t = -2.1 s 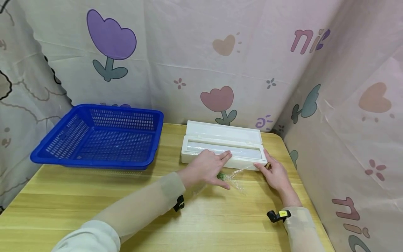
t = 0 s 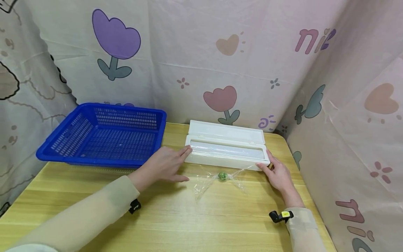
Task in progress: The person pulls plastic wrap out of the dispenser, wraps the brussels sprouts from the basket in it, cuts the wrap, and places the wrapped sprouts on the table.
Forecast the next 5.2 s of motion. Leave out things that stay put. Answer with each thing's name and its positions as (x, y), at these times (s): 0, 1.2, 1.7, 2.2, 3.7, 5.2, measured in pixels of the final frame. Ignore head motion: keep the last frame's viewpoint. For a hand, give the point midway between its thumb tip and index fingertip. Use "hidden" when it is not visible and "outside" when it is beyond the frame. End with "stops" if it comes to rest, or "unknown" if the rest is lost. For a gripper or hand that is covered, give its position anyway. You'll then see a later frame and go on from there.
left hand: (186, 166) (188, 155) (186, 159) (187, 159) (190, 160) (188, 177)
right hand: (261, 157) (263, 158) (264, 164) (255, 167) (248, 166) (255, 183)

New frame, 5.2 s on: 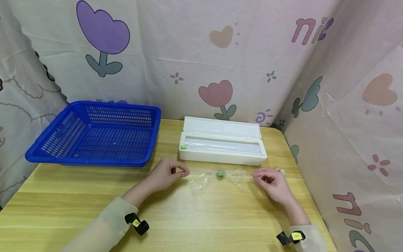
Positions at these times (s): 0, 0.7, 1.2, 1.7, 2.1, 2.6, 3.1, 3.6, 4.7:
left hand: (184, 175) (182, 190) (183, 193) (190, 189) (213, 179) (220, 180) (218, 179) (217, 177) (215, 177)
right hand: (251, 180) (250, 192) (249, 192) (247, 186) (228, 180) (219, 181) (218, 178) stops

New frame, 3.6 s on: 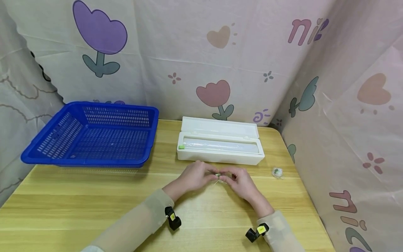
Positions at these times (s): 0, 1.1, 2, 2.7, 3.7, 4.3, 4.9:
green brussels sprout: (218, 176) (217, 175) (218, 176) (216, 182) (216, 187) (212, 189) (216, 185)
clear plastic wrap sheet: (219, 179) (217, 176) (220, 181) (215, 189) (213, 185) (211, 185) (214, 179)
left hand: (215, 177) (213, 176) (213, 181) (211, 184) (210, 189) stops
right hand: (215, 177) (213, 177) (212, 177) (214, 183) (215, 190) (209, 194) (212, 187)

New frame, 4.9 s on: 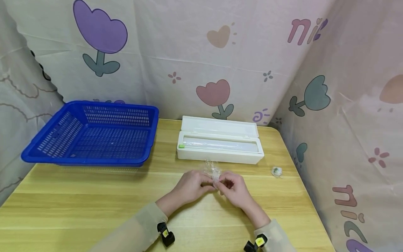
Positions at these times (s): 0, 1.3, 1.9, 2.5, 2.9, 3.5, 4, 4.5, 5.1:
green brussels sprout: (215, 184) (215, 186) (215, 187) (216, 188) (216, 189) (217, 192) (217, 194) (215, 199) (215, 201)
clear plastic wrap sheet: (214, 178) (214, 178) (215, 182) (214, 180) (215, 181) (217, 192) (217, 194) (215, 199) (215, 201)
left hand: (212, 188) (212, 191) (213, 190) (212, 193) (213, 191) (212, 198) (216, 199) (213, 204) (210, 202)
right hand: (212, 186) (212, 189) (212, 191) (211, 190) (211, 192) (211, 194) (212, 199) (213, 204) (209, 202)

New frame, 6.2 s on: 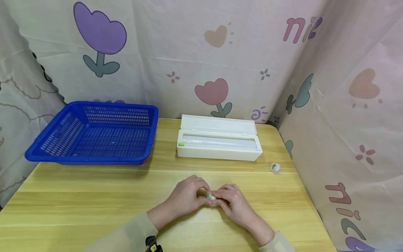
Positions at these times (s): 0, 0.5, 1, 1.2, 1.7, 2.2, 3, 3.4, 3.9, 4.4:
green brussels sprout: (212, 197) (212, 200) (213, 201) (213, 202) (212, 203) (212, 203) (214, 198) (219, 190) (239, 177) (260, 169)
clear plastic wrap sheet: (212, 197) (212, 200) (213, 201) (213, 202) (212, 203) (212, 203) (214, 198) (219, 190) (239, 177) (260, 169)
left hand: (208, 201) (211, 203) (210, 204) (210, 204) (208, 207) (208, 206) (210, 200) (208, 195) (201, 191) (196, 189)
right hand: (208, 201) (209, 208) (209, 210) (208, 209) (207, 210) (207, 209) (210, 204) (216, 196) (237, 181) (259, 172)

